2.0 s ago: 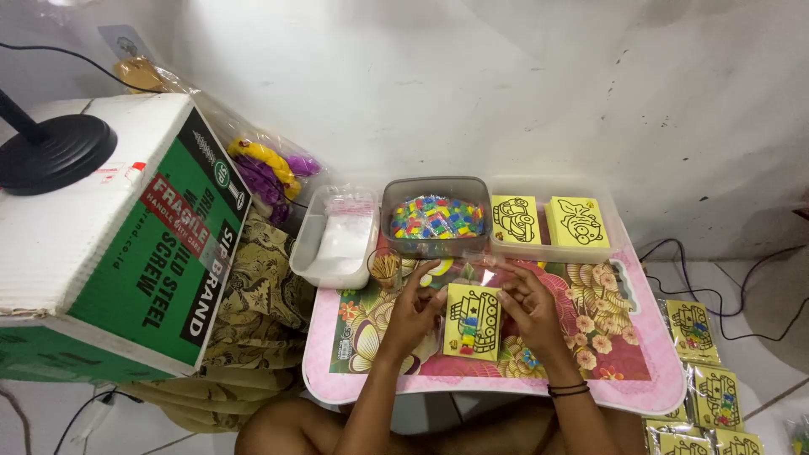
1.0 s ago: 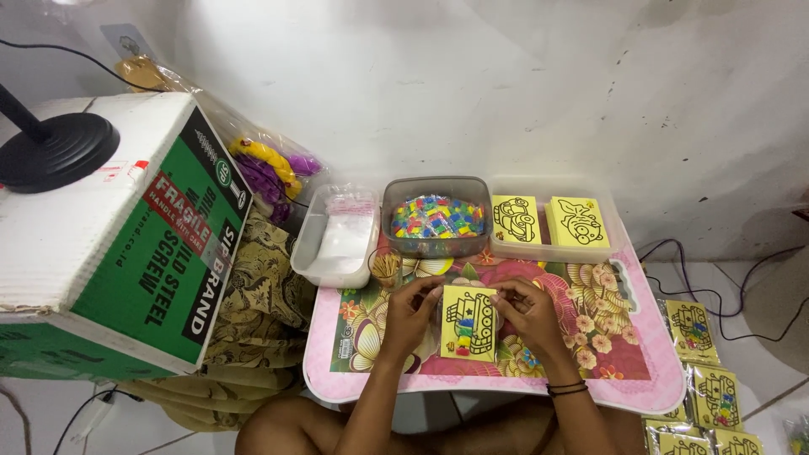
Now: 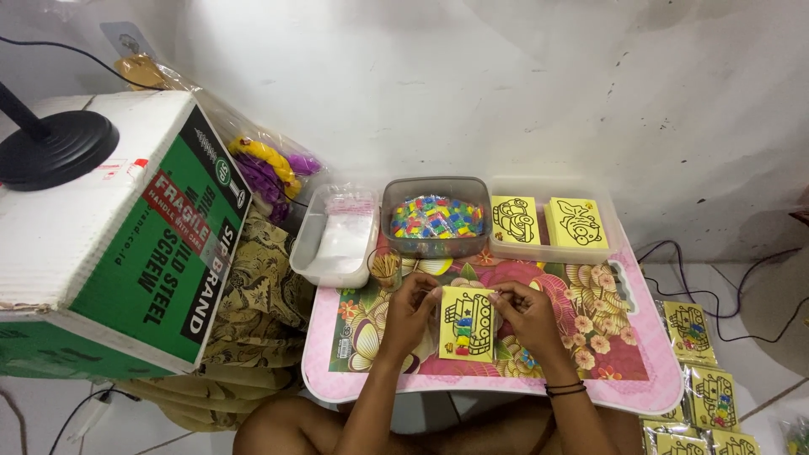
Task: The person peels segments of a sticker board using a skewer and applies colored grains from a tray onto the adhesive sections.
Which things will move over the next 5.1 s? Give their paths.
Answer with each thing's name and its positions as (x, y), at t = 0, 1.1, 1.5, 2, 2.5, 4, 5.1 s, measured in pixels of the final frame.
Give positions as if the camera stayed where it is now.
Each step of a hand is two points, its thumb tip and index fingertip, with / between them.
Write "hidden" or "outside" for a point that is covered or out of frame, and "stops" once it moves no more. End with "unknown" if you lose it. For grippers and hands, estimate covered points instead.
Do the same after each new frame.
bagged yellow ship card with colored grains: (466, 324) (464, 322) (467, 318) (463, 317) (470, 311) (470, 300) (468, 302)
left hand: (438, 290)/(439, 287) (441, 294)/(444, 287) (442, 296)/(442, 284) (441, 298)/(441, 281) (443, 299)/(442, 281) (434, 294)/(432, 271) (441, 304)/(438, 273)
right hand: (493, 297)/(490, 288) (495, 296)/(489, 299) (499, 290)/(493, 297) (493, 295)/(502, 267) (500, 290)/(492, 284) (495, 295)/(497, 276) (498, 296)/(493, 282)

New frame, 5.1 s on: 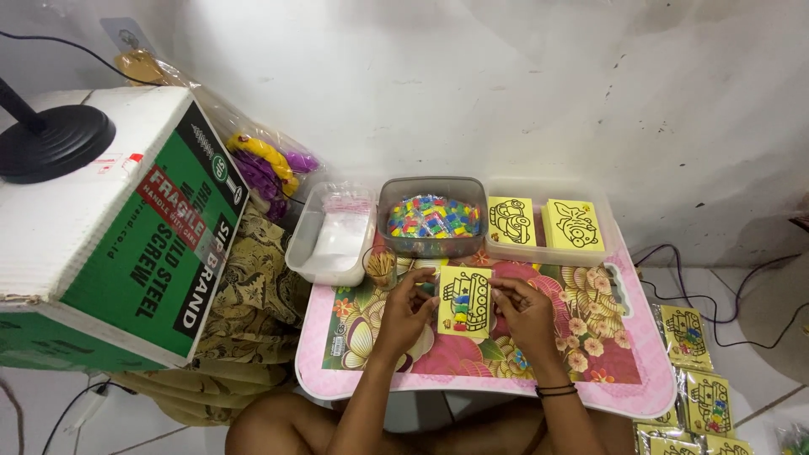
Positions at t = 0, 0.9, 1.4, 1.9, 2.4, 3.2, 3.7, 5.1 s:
bagged yellow ship card with colored grains: (464, 301) (467, 302) (465, 302) (463, 303) (464, 301) (477, 290) (476, 296) outside
left hand: (437, 302)/(435, 271) (443, 302)/(446, 285) (442, 300)/(444, 285) (440, 301)/(442, 286) (440, 302)/(443, 284) (439, 296)/(443, 274) (449, 307)/(452, 289) (440, 300)/(443, 301)
right hand: (494, 294)/(489, 281) (490, 294)/(491, 283) (491, 293)/(490, 282) (490, 298)/(486, 286) (489, 298)/(485, 284) (503, 288)/(503, 270) (498, 291)/(498, 272) outside

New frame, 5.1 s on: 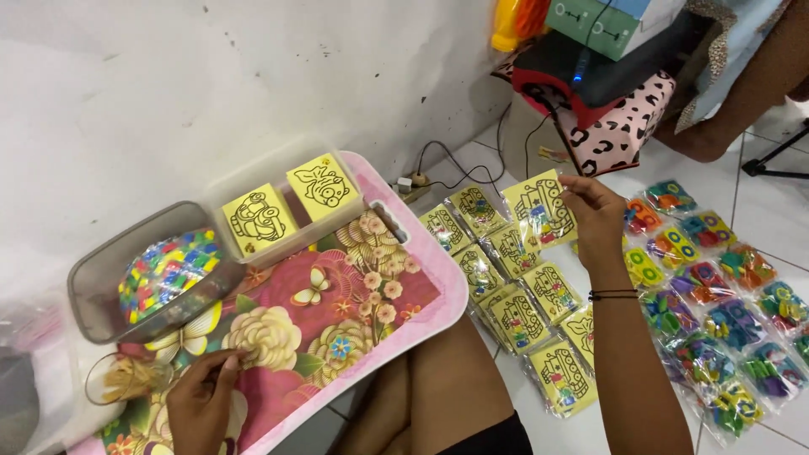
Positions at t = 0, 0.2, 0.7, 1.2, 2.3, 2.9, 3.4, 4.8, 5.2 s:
bagged yellow ship card with colored grains: (541, 211) (531, 222) (476, 272) (468, 264) (464, 298) hidden hidden hidden hidden
clear plastic bag: (37, 389) (37, 389) (37, 389) (37, 389) (37, 389) (37, 389) (42, 379) (223, 378) (259, 367)
left hand: (232, 364)/(241, 358) (233, 368)/(240, 359) (234, 366)/(241, 363) (234, 364)/(239, 358) (228, 379)/(236, 374) (165, 403)/(188, 389) (51, 386)/(44, 380) (180, 384)/(167, 363) (244, 372)/(213, 339)
right hand: (565, 197)/(562, 179) (552, 210)/(549, 194) (489, 256)/(485, 251) (470, 285)/(464, 263) (350, 333)/(337, 311) (253, 378)/(235, 337) (252, 379)/(239, 333) (292, 308)/(246, 354) (282, 329)/(265, 319)

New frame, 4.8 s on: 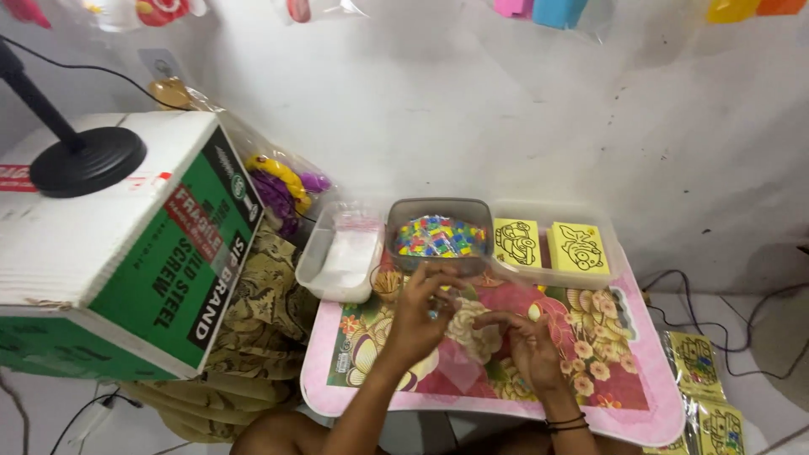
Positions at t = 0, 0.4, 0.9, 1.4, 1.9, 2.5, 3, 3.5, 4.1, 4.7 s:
clear plastic bag: (471, 326) (476, 338) (473, 342) (469, 334) (471, 332) (473, 340) (471, 344) (472, 345) (471, 343) (466, 343)
yellow fish picture card: (580, 248) (580, 248) (580, 248) (580, 248) (580, 248) (580, 248) (572, 247) (580, 246) (520, 262) (511, 286)
left hand: (454, 309)/(466, 291) (464, 333)/(463, 295) (469, 330)/(475, 329) (473, 338)/(471, 338) (469, 334)/(469, 332) (469, 335)/(467, 333) (471, 334)/(469, 332) (473, 335)/(471, 332) (468, 334)/(466, 330) (467, 331)/(467, 329)
right hand: (549, 317)/(480, 322) (516, 325)/(498, 309) (500, 327)/(502, 315) (507, 323)/(503, 311) (511, 318)/(499, 315) (544, 283)/(548, 277) (573, 253)/(558, 218) (582, 232)/(575, 208) (545, 246)/(546, 237) (526, 263)/(522, 254)

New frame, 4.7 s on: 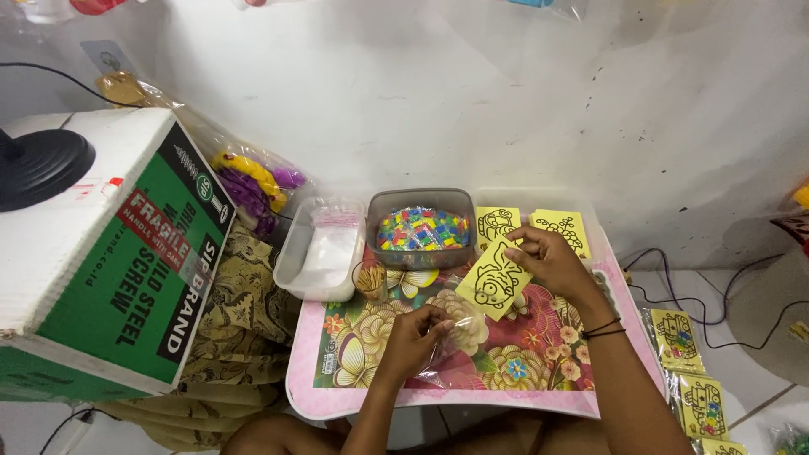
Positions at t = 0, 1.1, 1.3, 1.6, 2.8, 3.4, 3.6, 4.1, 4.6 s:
yellow fish picture card: (494, 278) (490, 275) (499, 277) (491, 280) (494, 289) (493, 273) (499, 284) (477, 305) (463, 334)
right hand: (509, 253)/(505, 245) (512, 258)/(512, 251) (520, 258)/(522, 252) (509, 262)/(508, 252) (505, 264)/(502, 251) (518, 257)/(521, 254) (521, 264)/(520, 257) (485, 283)/(489, 269) (477, 326)/(473, 297)

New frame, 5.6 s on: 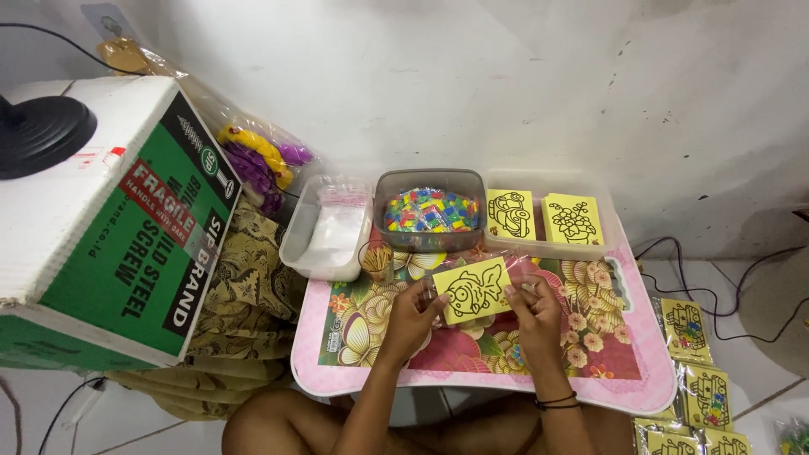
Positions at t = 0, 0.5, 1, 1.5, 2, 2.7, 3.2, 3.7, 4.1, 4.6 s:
clear plastic bag: (479, 288) (471, 296) (467, 296) (466, 293) (467, 294) (466, 294) stops
yellow fish picture card: (473, 291) (456, 298) (452, 296) stops
left hand: (447, 297)/(448, 291) (438, 296)/(438, 282) (431, 292)/(438, 276) (431, 290)/(436, 277) (432, 290)/(438, 277) (434, 296)/(431, 271) (433, 296)/(434, 276) (428, 294)/(427, 270) stops
right hand: (510, 286)/(512, 279) (495, 300)/(497, 294) (503, 291)/(490, 291) (525, 289)/(502, 304) (499, 300)/(487, 290) (511, 289)/(492, 300) (544, 289)/(523, 282) (557, 267)/(574, 253) (543, 238)/(545, 226) (518, 283)/(493, 283)

